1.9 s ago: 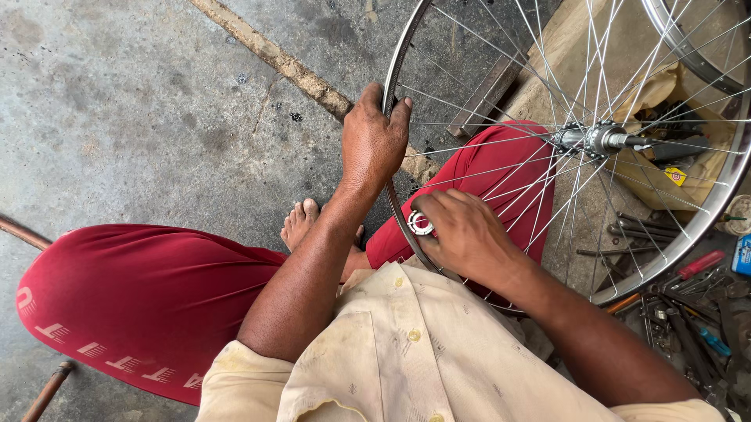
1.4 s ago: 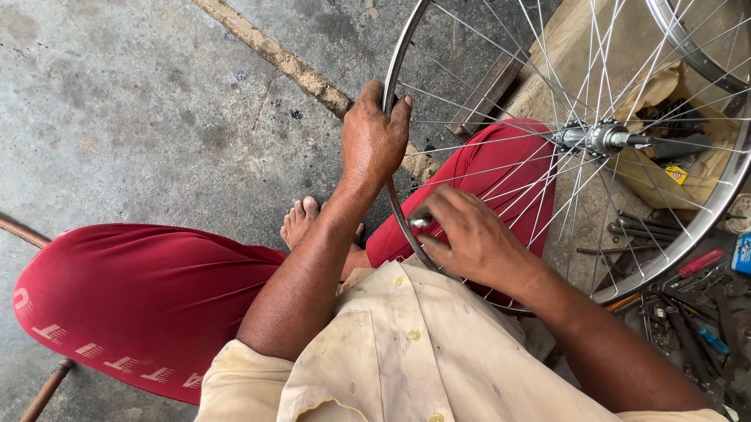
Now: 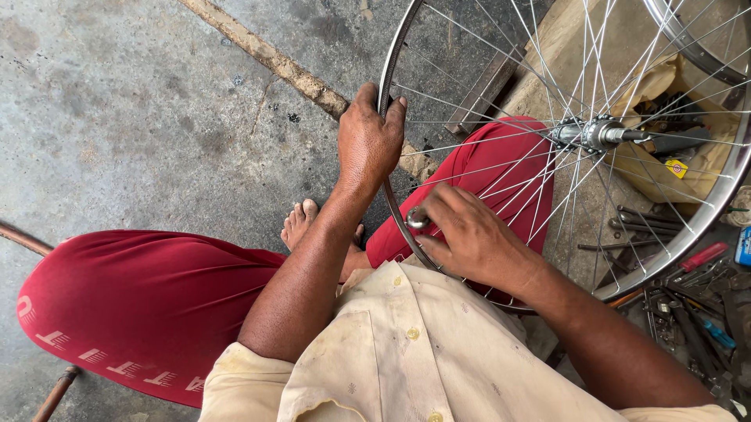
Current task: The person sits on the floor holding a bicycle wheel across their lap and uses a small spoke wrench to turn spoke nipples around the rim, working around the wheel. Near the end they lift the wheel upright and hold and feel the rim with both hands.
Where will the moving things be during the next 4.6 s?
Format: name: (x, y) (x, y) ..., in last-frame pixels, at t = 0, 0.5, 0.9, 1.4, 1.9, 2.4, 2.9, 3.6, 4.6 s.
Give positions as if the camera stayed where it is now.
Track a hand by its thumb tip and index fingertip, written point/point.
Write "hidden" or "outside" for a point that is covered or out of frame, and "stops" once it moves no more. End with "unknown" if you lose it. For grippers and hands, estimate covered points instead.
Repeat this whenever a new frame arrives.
small round spoke wrench: (418, 218) (416, 219) (434, 220) (404, 214) (406, 218) stops
left hand: (402, 99)/(384, 104) (401, 96)/(377, 110) (400, 89)/(384, 115) (398, 97)/(381, 117) stops
right hand: (423, 244)/(428, 216) (423, 245)/(423, 211) (437, 245)/(441, 221) (420, 210)/(411, 200) (414, 217)/(412, 206) (412, 232)/(411, 196) (416, 233)/(416, 204) (413, 213)/(411, 200) (412, 232)/(413, 198)

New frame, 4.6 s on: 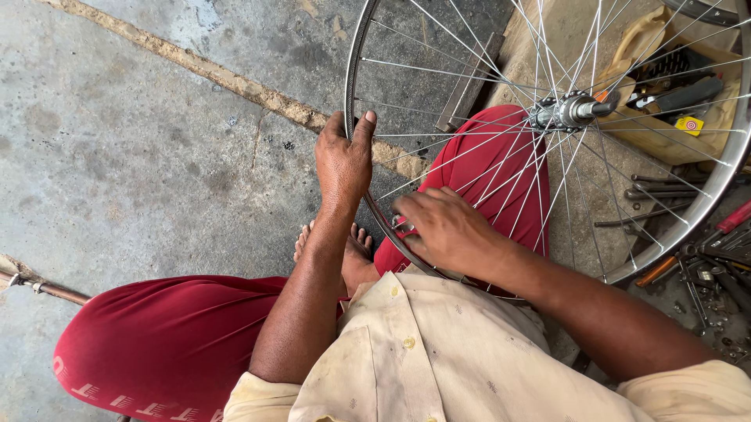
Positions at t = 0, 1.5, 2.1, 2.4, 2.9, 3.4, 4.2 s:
small round spoke wrench: (402, 224) (425, 196) (403, 222) stops
right hand: (408, 240)/(402, 208) (436, 211)/(432, 194) (416, 238)/(407, 219) (412, 239)/(402, 212) (414, 244)/(409, 221) (415, 241)/(413, 221) (416, 243)/(407, 215)

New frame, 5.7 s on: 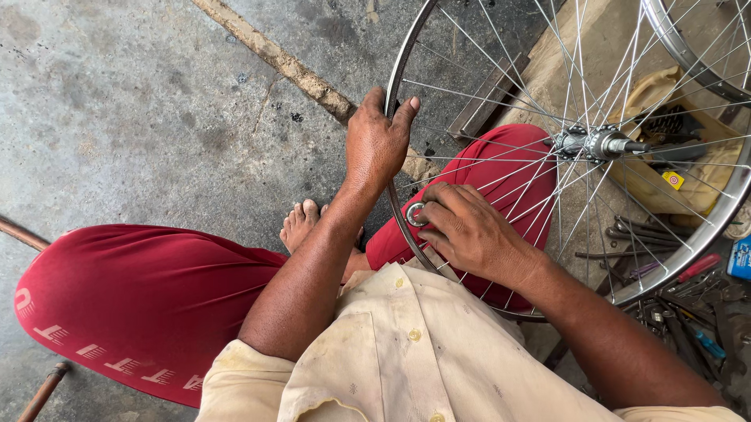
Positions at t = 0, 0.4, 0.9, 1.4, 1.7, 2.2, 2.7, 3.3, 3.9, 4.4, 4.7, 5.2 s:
spoked steel bicycle wheel: (581, 143) (579, 142) (576, 138) (577, 138) (543, 133) (512, 132) (547, 144) (582, 140) stops
small round spoke wrench: (418, 215) (414, 216) (437, 214) (416, 214) (404, 215) hidden hidden (408, 221) (411, 221) (407, 220) (418, 220) (451, 205)
left hand: (417, 99)/(388, 119) (413, 99)/(387, 117) (402, 96)/(382, 113) (398, 100)/(379, 116) (388, 103)/(373, 116) (390, 73)/(370, 91) (394, 100)/(375, 105) (406, 99)/(382, 116) stops
right hand: (424, 239)/(424, 216) (421, 237)/(417, 206) (441, 233)/(443, 220) (422, 218)/(412, 206) (416, 227)/(408, 204) (412, 189)/(402, 165) (413, 223)/(410, 206) (420, 216)/(417, 208) (420, 218)/(414, 207) (418, 216)/(416, 210) (430, 238)/(423, 221) (461, 221)/(454, 206)

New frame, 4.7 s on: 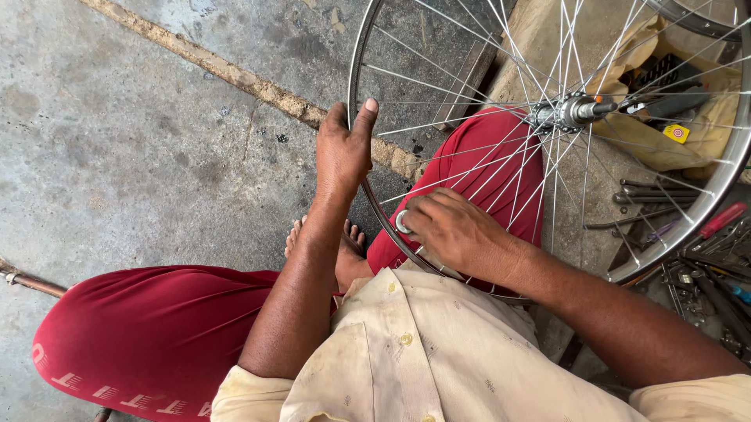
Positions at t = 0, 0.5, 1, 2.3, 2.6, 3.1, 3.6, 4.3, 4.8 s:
small round spoke wrench: (405, 222) (433, 202) (403, 221) stops
right hand: (420, 237)/(409, 222) (446, 216)/(436, 203) (414, 243)/(405, 220) (413, 243)/(410, 222) (411, 235)/(404, 207) (412, 240)/(414, 214) (415, 243)/(412, 222) (414, 213)/(408, 196) (411, 212)/(403, 192)

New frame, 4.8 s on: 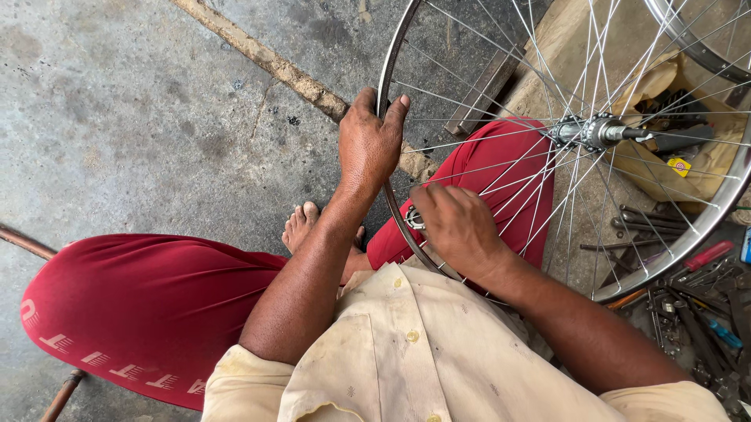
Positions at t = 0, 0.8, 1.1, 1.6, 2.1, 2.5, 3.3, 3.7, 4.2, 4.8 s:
small round spoke wrench: (415, 218) (415, 218) (422, 232) (427, 211) (413, 219) stops
right hand: (421, 210)/(416, 190) (417, 236)/(421, 207) (428, 248)/(425, 232) (437, 219)/(430, 203) (425, 217)/(417, 196) (418, 225)/(418, 199) (416, 235)/(419, 216) (417, 238)/(414, 202) (418, 235)/(420, 218) (419, 219)/(411, 190)

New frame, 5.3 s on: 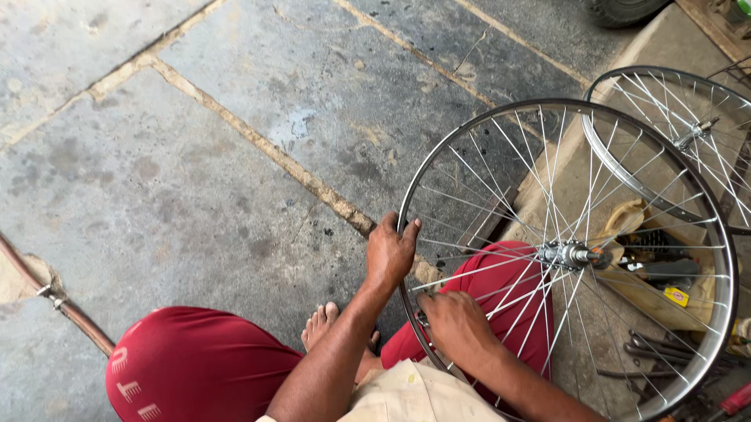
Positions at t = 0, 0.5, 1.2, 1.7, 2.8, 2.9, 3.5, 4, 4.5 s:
small round spoke wrench: (424, 321) (424, 317) (426, 314) (417, 282) (414, 259) stops
left hand: (416, 220)/(400, 229) (417, 222)/(399, 232) (418, 220)/(399, 233) (414, 208)/(409, 224) (413, 208)/(411, 190) stops
right hand: (436, 320)/(430, 309) (434, 315)/(430, 307) (428, 330)/(431, 309) (420, 280)/(418, 273) (417, 269)/(421, 253) (413, 275)/(417, 249) (414, 275)/(420, 258) (414, 272)/(425, 246) (417, 275)/(425, 245)

